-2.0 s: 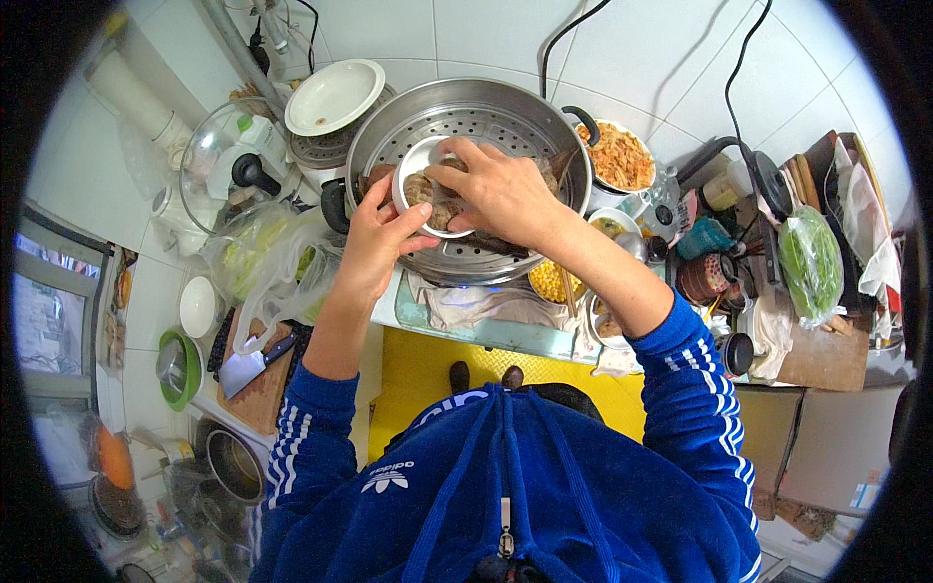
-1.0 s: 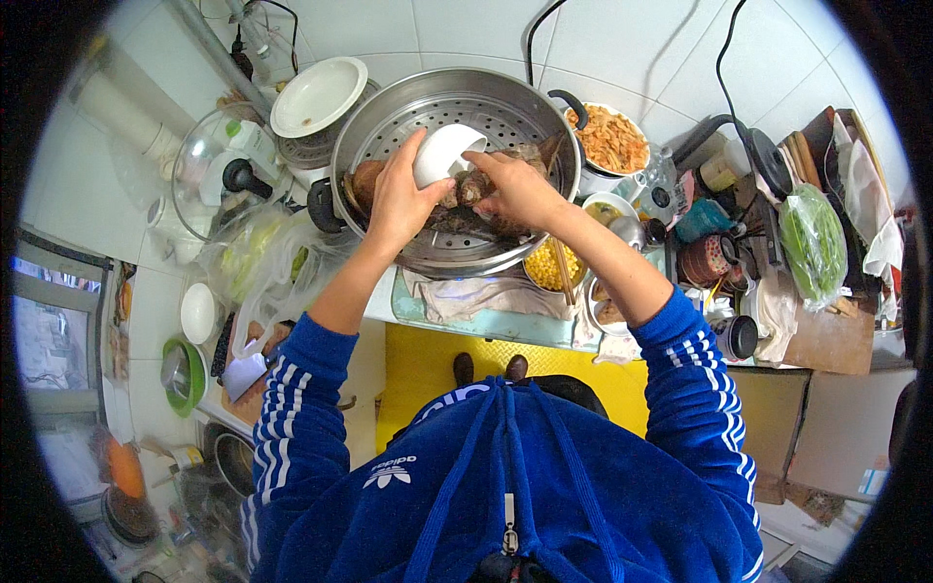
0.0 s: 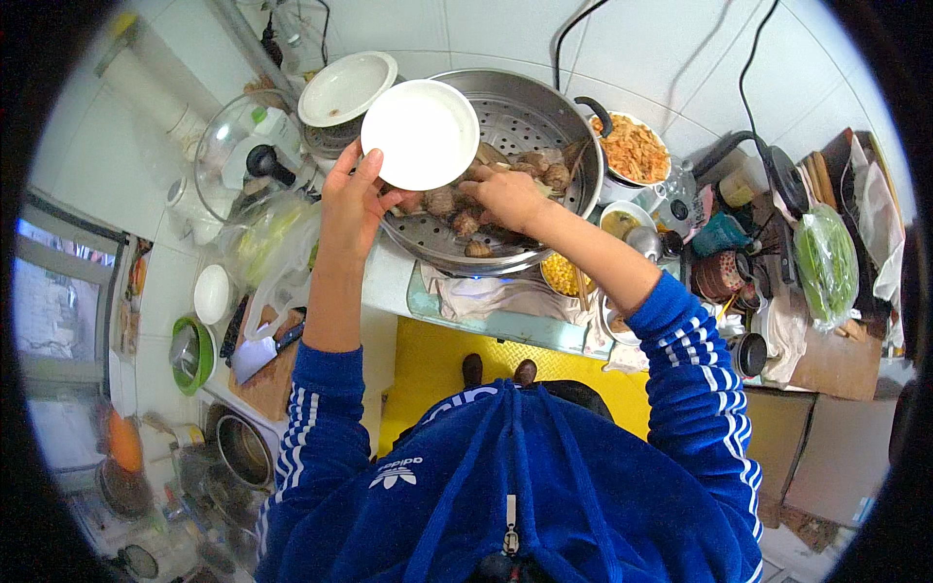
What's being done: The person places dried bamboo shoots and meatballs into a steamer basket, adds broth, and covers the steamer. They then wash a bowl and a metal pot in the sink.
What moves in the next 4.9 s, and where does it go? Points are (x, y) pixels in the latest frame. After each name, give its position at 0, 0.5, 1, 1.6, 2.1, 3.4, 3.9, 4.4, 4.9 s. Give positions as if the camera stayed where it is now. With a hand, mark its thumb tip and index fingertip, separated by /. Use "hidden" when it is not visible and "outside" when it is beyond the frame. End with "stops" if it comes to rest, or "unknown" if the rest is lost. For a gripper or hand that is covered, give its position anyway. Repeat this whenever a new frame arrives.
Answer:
small white bowl: (420, 134) (325, 202) (288, 282) (318, 460) (244, 472) hidden hidden hidden hidden
left hand: (378, 148)/(379, 133) (282, 234)/(289, 206) (254, 317)/(258, 287) (308, 489)/(307, 472) (240, 474)/(244, 482) (192, 388)/(184, 381) (257, 341)/(246, 327) (405, 302)/(397, 285) (473, 268)/(473, 253)
right hand: (486, 217)/(464, 188) (474, 253)/(448, 251) (458, 208)/(456, 183) (480, 267)/(475, 259) (439, 251)/(440, 243) (427, 254)/(423, 236) (520, 201)/(504, 189) (671, 208)/(668, 201) (650, 322)/(646, 332)

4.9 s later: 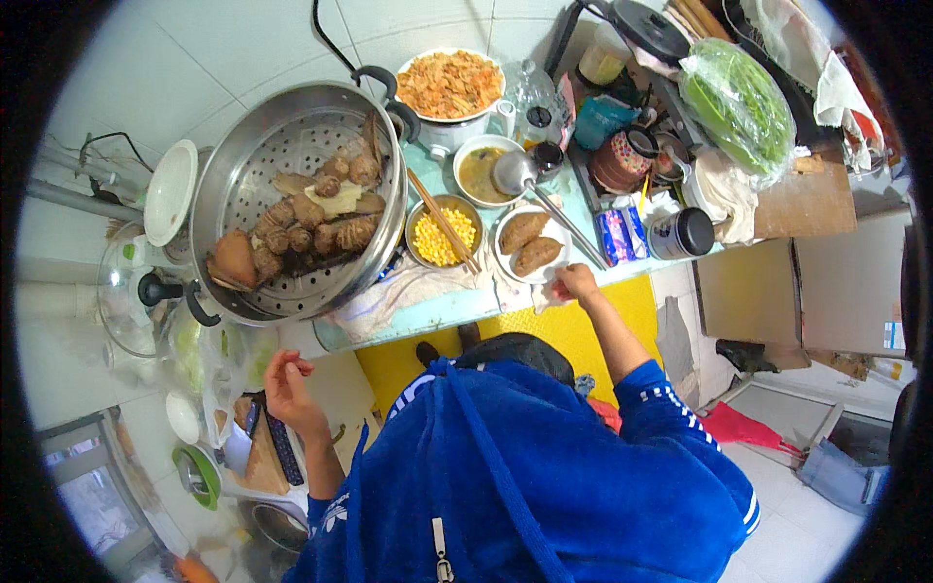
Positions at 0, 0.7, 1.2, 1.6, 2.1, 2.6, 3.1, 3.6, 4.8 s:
metal ladle: (534, 192) (534, 192) (533, 186) (531, 185) (545, 176) (563, 188) (581, 187) (623, 178) (586, 175)
white bowl of soup: (488, 172) (488, 172) (488, 172) (488, 172) (488, 172) (491, 171) (499, 170) (532, 194) (244, 165)
left hand: (288, 364)/(283, 348) (283, 370)/(279, 352) (289, 366)/(288, 352) (461, 282)/(463, 261) (492, 202)/(489, 202) (505, 193)/(500, 197) (507, 190)/(503, 192) (510, 227)/(515, 227) (214, 207)/(230, 206)
right hand: (555, 269)/(556, 282) (552, 271)/(548, 271) (582, 243)/(583, 238) (570, 222)/(568, 212) (585, 216)/(584, 205) (590, 236)/(591, 226) (602, 240)/(605, 230) (628, 239)/(634, 226) (603, 243)/(609, 228)

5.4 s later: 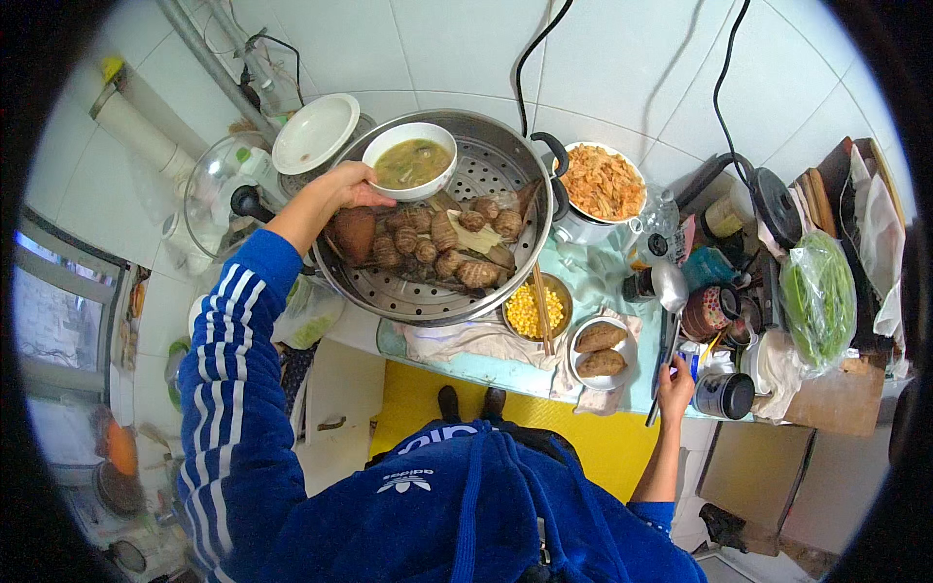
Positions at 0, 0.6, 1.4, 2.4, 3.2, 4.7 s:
metal ladle: (671, 305) (665, 299) (658, 295) (650, 296) stops
white bowl of soup: (410, 160) (424, 154) stops
reddish sweet potato piece: (353, 233) (353, 233) (357, 230) (343, 203) (364, 188) (364, 188)
left hand: (377, 179)/(385, 181) (391, 169)/(397, 174) (356, 246)/(372, 199) (350, 237)/(367, 183) (410, 257)/(431, 213) (525, 201)/(528, 191)
right hand: (666, 366)/(674, 356) (661, 360)/(668, 350) (652, 359)/(661, 348) stops

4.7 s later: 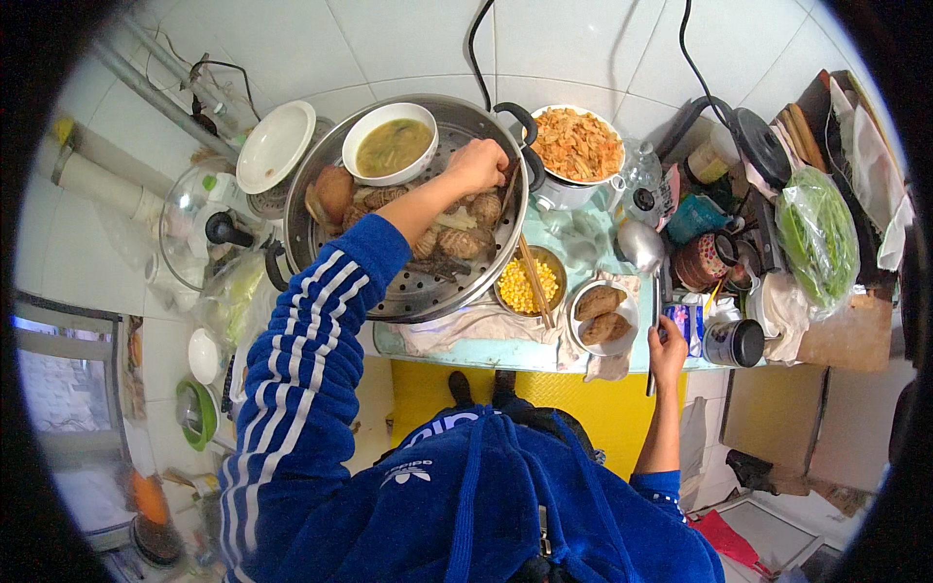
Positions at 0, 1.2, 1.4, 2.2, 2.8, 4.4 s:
pale corn husk: hidden hidden hidden (461, 251) (461, 251) (465, 192)
large brown taro: (462, 243) (484, 174) (488, 160) stops
small brown taro: (427, 249) (427, 249) (427, 249) (433, 230) (419, 194) hidden
left hand: (499, 183)/(500, 172) (478, 190)/(499, 164) (490, 166)/(502, 144) (432, 245)/(439, 231) (422, 195)/(427, 186) (447, 201)/(453, 189)

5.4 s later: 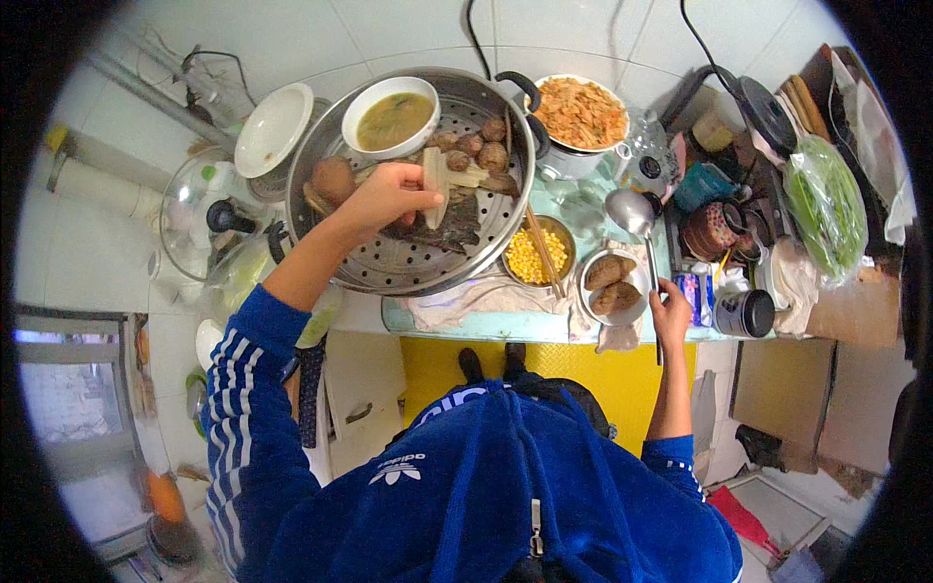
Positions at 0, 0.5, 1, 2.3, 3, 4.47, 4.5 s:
metal ladle: (639, 233) (623, 221) (591, 257) (583, 253) (583, 256) (587, 249) (587, 249)
pale corn husk: (434, 187) (423, 190) (421, 200) (492, 205) stops
left hand: (439, 200)/(441, 198) (437, 200)/(440, 199) (432, 209)/(430, 203) (469, 223)/(480, 204) (438, 251)/(443, 229) (489, 341)/(505, 324) (496, 338)/(510, 322)
right hand: (654, 293)/(659, 281) (651, 276)/(653, 263) (644, 274)/(640, 262) (636, 270)/(632, 260) stops

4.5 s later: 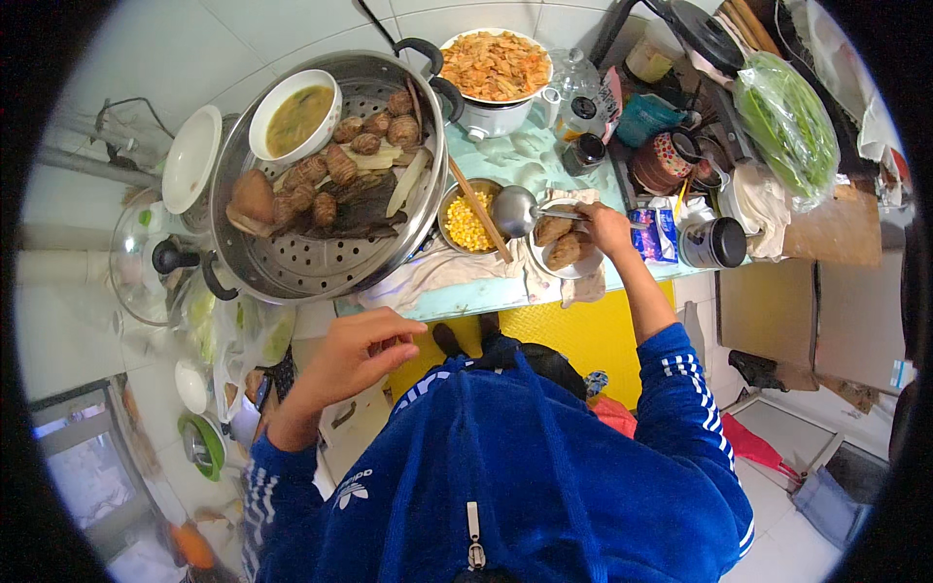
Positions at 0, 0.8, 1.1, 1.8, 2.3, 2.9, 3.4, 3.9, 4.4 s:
metal ladle: (528, 211) (566, 174) (582, 188) (593, 190) (598, 191) (610, 187) (613, 180) (598, 180) (602, 187)
shallow white dish: (563, 242) (563, 242) (564, 226) (547, 187) stops
brown oval bun: (566, 251) (566, 251) (570, 234) (553, 194) (551, 193) (553, 200) (566, 198) (354, 192) (373, 185)
brown oval bun: (553, 229) (553, 229) (553, 213) (537, 176) (542, 182) stops
left hand: (414, 350)/(426, 329) (547, 274)/(545, 272) (555, 252)/(556, 252) (536, 210)/(536, 211) (555, 201)/(552, 190) (552, 207)/(552, 194) (572, 224)/(559, 184) (361, 212)/(345, 173) (536, 282)/(539, 249)
right hand: (588, 220)/(580, 211) (604, 226)/(606, 217) (616, 237)/(621, 228) (616, 243)/(621, 235) (615, 249)/(620, 241) (622, 246)/(628, 238) (622, 242)/(627, 233) (611, 245)/(616, 235) (616, 251)/(621, 244)

